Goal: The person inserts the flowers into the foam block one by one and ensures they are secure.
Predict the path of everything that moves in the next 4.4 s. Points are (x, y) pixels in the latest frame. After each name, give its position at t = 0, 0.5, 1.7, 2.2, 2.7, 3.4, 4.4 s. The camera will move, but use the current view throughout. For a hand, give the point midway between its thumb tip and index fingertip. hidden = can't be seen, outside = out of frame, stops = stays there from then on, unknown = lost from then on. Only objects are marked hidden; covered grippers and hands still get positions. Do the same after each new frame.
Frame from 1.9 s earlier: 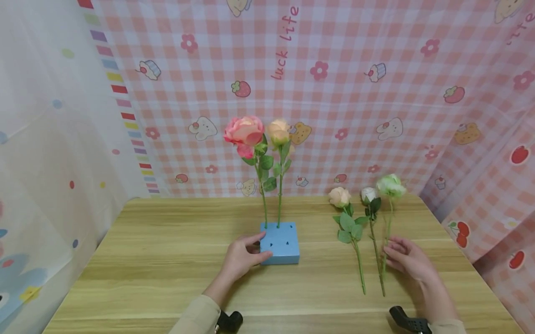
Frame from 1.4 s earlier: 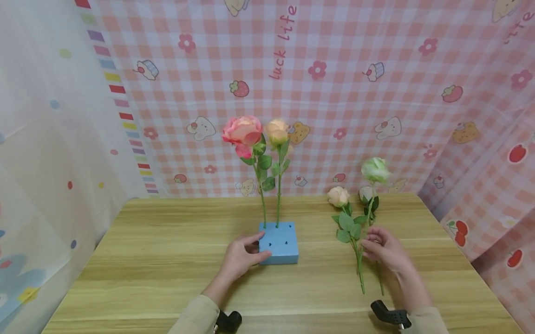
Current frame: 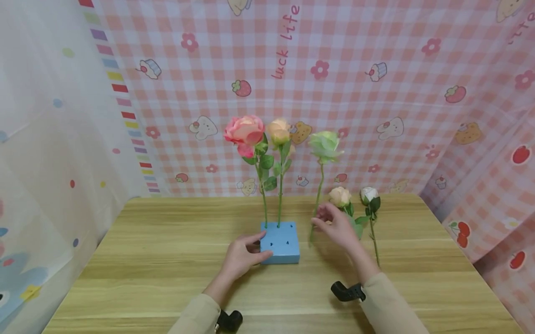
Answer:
pale green rose: (322, 179) (316, 173) (301, 172) (297, 174) stops
right hand: (310, 215) (301, 210) (292, 206) (290, 208) (290, 211) (291, 214) (304, 224)

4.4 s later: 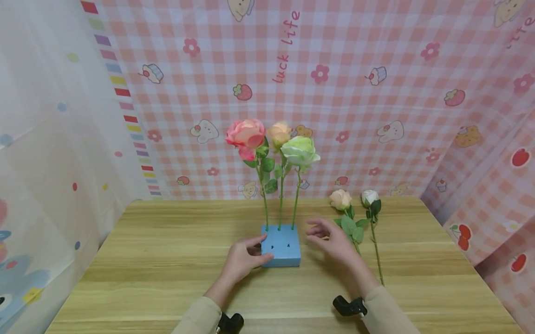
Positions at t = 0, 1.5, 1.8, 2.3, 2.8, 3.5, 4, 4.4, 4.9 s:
peach rose with leaves: (352, 233) (352, 233) (352, 233) (352, 233) (351, 232) (347, 232) (349, 215) (352, 200) (340, 190)
right hand: (305, 227) (355, 245) (354, 247) (353, 251) (352, 251) (350, 252) (348, 241) (348, 232) (335, 223)

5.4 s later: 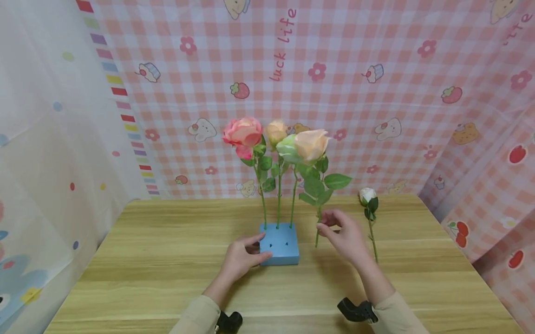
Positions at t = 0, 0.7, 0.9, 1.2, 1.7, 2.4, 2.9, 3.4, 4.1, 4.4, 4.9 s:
peach rose with leaves: (319, 184) (287, 186) (279, 188) (274, 190) (270, 192) (269, 195) stops
right hand: (314, 219) (288, 221) (282, 223) (274, 223) (270, 224) (271, 227) (270, 229) (270, 230) (276, 231) (288, 233) (319, 236)

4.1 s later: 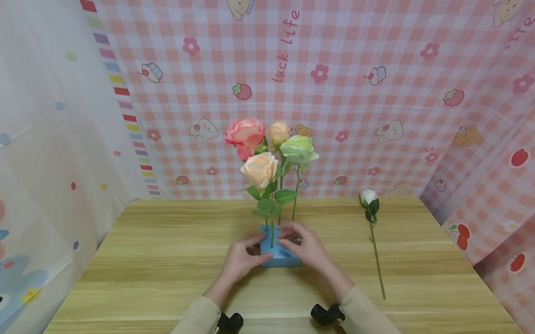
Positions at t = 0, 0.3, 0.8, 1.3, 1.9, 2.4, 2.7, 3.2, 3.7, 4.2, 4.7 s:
right hand: (277, 232) (289, 234) (320, 237) (358, 241) (370, 247) (370, 248) (369, 251) (369, 251) (371, 251) stops

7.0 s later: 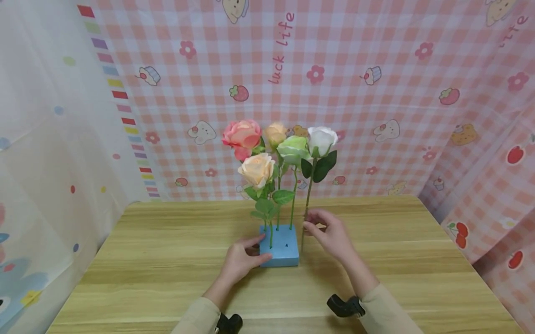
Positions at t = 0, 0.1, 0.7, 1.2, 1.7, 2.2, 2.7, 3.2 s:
white rose with dark leaves: (310, 185) (310, 185) (302, 185) (296, 188) (295, 191) (295, 196) (296, 196) (300, 196)
right hand: (300, 218) (299, 219) (289, 218) (287, 221) (286, 223) (285, 226) stops

